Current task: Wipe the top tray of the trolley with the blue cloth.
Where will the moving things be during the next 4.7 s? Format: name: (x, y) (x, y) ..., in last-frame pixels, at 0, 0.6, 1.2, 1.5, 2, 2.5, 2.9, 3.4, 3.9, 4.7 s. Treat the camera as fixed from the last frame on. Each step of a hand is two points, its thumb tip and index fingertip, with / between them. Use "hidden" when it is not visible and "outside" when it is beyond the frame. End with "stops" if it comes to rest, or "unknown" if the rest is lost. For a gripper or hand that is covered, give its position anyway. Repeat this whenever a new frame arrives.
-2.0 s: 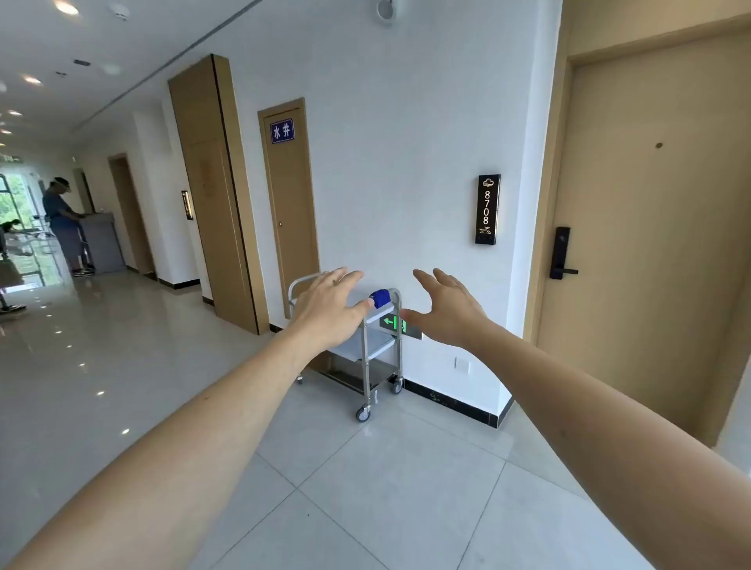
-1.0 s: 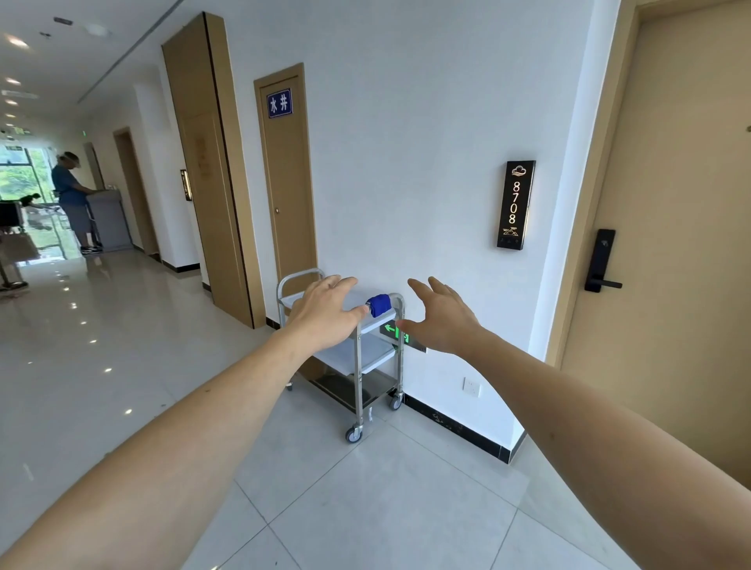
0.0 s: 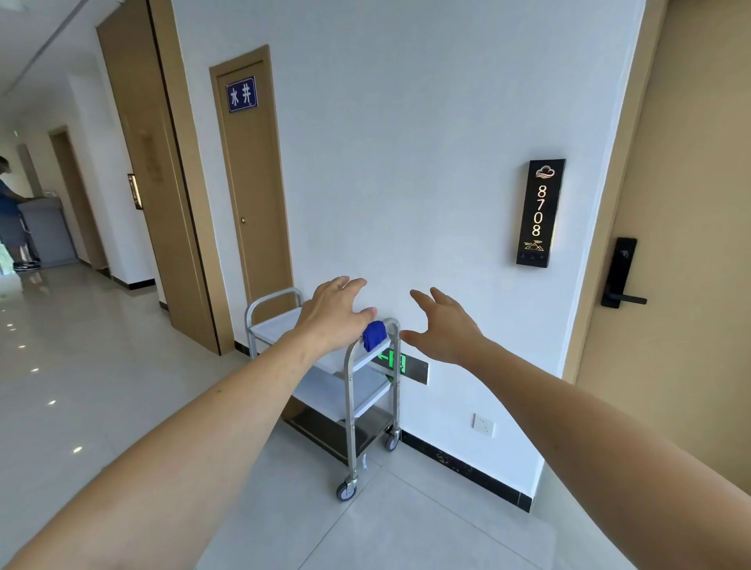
left hand: (373, 305)/(362, 277) (345, 286)/(338, 267) (387, 252)/(378, 238) (390, 253)/(380, 241) (367, 259)/(360, 249) (344, 266)/(340, 259) (348, 289)/(345, 284) (358, 313)/(354, 310) (360, 318)/(358, 315) (359, 316)/(363, 315)
right hand: (402, 329)/(415, 286) (366, 303)/(377, 273) (402, 268)/(408, 245) (404, 268)/(409, 248) (378, 270)/(384, 254) (356, 275)/(365, 263) (359, 299)/(369, 291) (354, 328)/(368, 324) (361, 336)/(370, 325) (370, 331)/(371, 328)

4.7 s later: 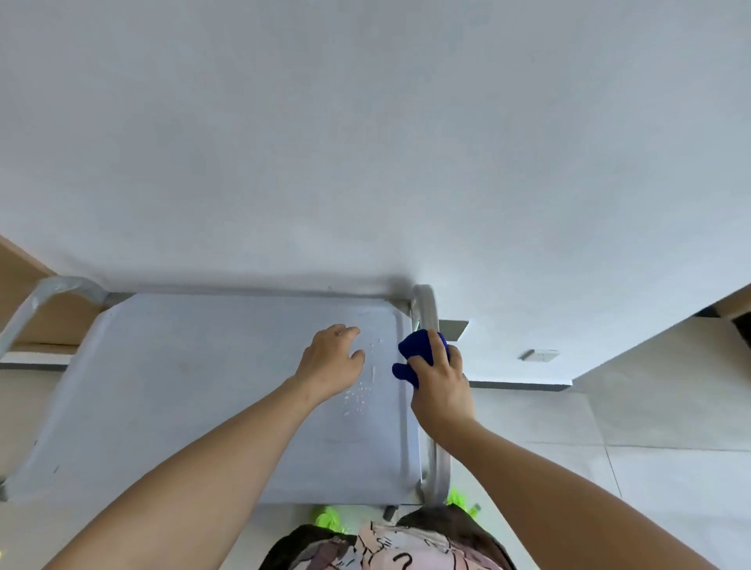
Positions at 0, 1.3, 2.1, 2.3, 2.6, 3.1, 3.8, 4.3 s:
blue cloth: (420, 355) (369, 463) (359, 469) (360, 468) (362, 453) (370, 373) (369, 333) (359, 401)
left hand: (359, 348)/(354, 327) (282, 452)/(282, 426) (297, 444)/(301, 404) (294, 444)/(295, 397) (298, 444)/(298, 398) (292, 441)/(297, 406) (295, 443)/(298, 402) (277, 446)/(297, 398)
right hand: (423, 385)/(413, 369) (358, 488)/(356, 470) (314, 473)/(349, 437) (312, 463)/(352, 430) (313, 440)/(356, 415) (328, 362)/(365, 341) (331, 327)/(363, 307) (316, 393)/(352, 369)

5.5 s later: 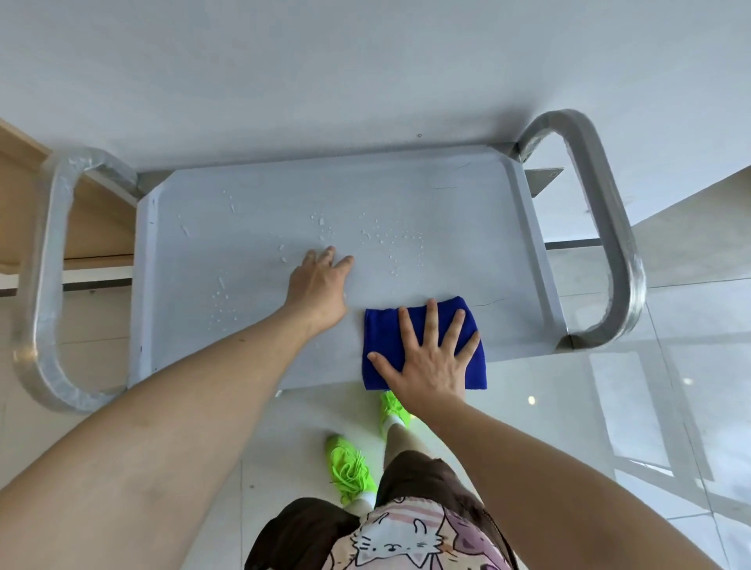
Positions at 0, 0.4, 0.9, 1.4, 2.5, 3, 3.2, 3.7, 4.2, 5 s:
blue cloth: (424, 344) (411, 282) (391, 190) (387, 192) (335, 364) (327, 324) (316, 274) (299, 202) (293, 194) (282, 330)
left hand: (336, 290)/(345, 252) (322, 276)/(332, 236) (325, 283)/(332, 238) (326, 280)/(335, 234) (310, 295)/(309, 240) (242, 253)/(224, 225) (244, 261)/(225, 231) (242, 263)/(228, 235) (241, 261)/(228, 228) (231, 270)/(228, 230)
right hand: (374, 348)/(407, 309) (363, 279)/(399, 246) (350, 182)/(394, 161) (347, 185)/(386, 162) (289, 361)/(338, 334) (277, 319)/(324, 286) (267, 268)/(313, 235) (252, 196)/(296, 169) (249, 191)/(289, 162) (233, 329)/(276, 292)

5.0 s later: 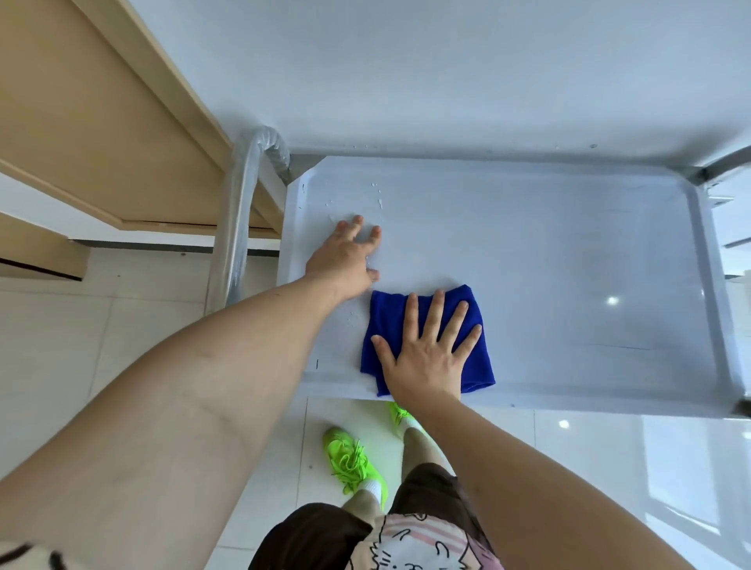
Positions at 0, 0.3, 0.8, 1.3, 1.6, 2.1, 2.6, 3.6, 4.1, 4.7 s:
blue cloth: (426, 341) (390, 374) (360, 366) (364, 279) (357, 224) (344, 186) (335, 203) (504, 209) (619, 220) (676, 268)
left hand: (374, 268)/(375, 226) (374, 269)/(376, 225) (376, 268)/(376, 224) (302, 251)/(284, 228) (316, 284)/(304, 256) (349, 285)/(314, 259) (354, 293)/(319, 257) (485, 279)/(473, 250) (594, 293)/(562, 261) (597, 309)/(558, 264)
right hand: (380, 332)/(419, 298) (343, 369)/(386, 334) (299, 366)/(340, 324) (316, 274)/(354, 238) (305, 216)/(356, 186) (298, 176)/(343, 153) (288, 198)/(321, 168) (464, 205)/(483, 173) (580, 207)/(602, 179) (633, 254)/(663, 228)

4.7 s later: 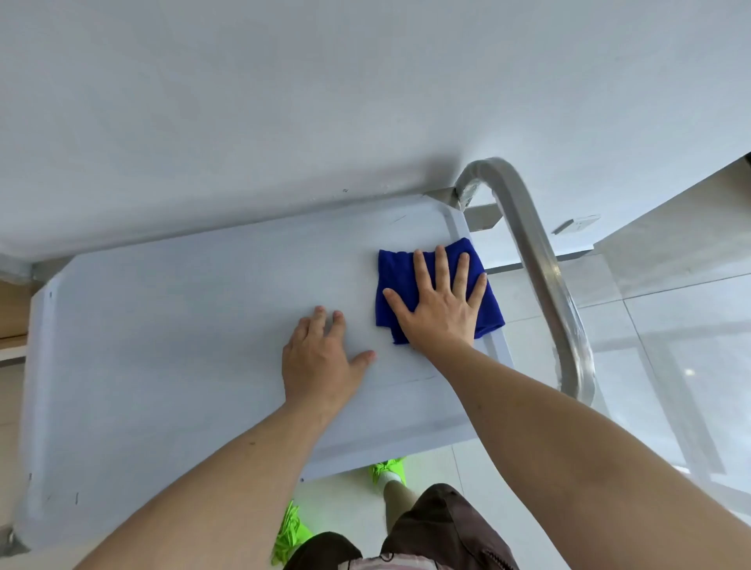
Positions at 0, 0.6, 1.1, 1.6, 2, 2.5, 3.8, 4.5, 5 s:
blue cloth: (437, 290) (403, 328) (278, 345) (162, 370) (82, 421) (81, 481) (451, 401) (428, 426) (245, 483)
left hand: (371, 349)/(334, 311) (324, 349)/(324, 311) (194, 420)/(189, 387) (102, 510)/(91, 483) outside/(60, 535) outside (365, 493)/(376, 458) (323, 515)/(325, 465) outside
right hand: (390, 287)/(422, 253) (357, 320)/(395, 286) (226, 351)/(268, 304) (102, 383)/(149, 329) (13, 440)/(64, 380) (17, 520)/(53, 448) (411, 404)/(431, 356) (399, 423)/(439, 397) (203, 496)/(245, 448)

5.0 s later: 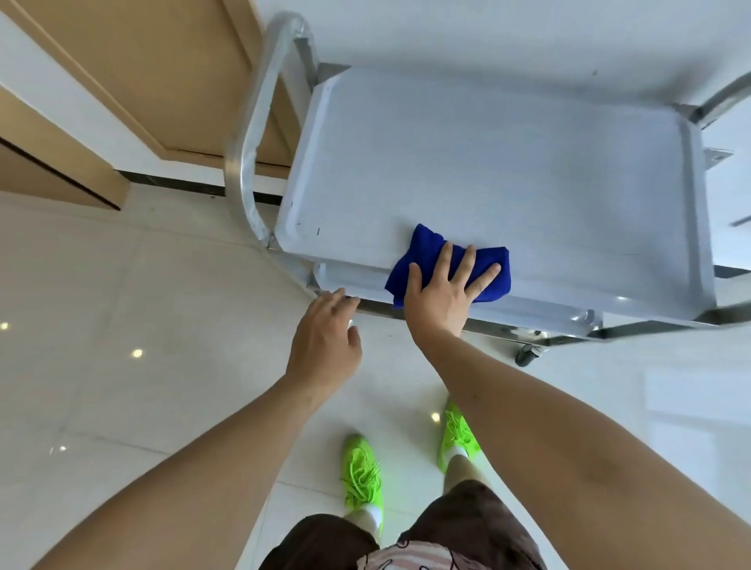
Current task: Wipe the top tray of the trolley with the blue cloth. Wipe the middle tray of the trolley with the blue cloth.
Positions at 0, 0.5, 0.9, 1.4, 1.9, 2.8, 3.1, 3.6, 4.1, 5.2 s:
blue cloth: (447, 268) (330, 258) (320, 291) (509, 358) (580, 343) (554, 318) (554, 308) (558, 259) (563, 208) (551, 302)
left hand: (348, 327)/(353, 296) (249, 359)/(248, 329) (270, 367)/(267, 341) (439, 386)/(432, 357) (506, 355)/(504, 332) (525, 297)/(517, 279) (521, 295)/(514, 280) (521, 296)/(514, 288) (519, 294)/(513, 283) (512, 294)/(508, 293)
right hand: (418, 261)/(451, 245) (304, 266)/(312, 236) (316, 314)/(309, 290) (500, 371)/(497, 344) (567, 346)/(573, 323) (533, 313)/(549, 318) (530, 301)/(552, 278) (533, 254)/(554, 239) (537, 207)/(556, 199) (532, 298)/(545, 286)

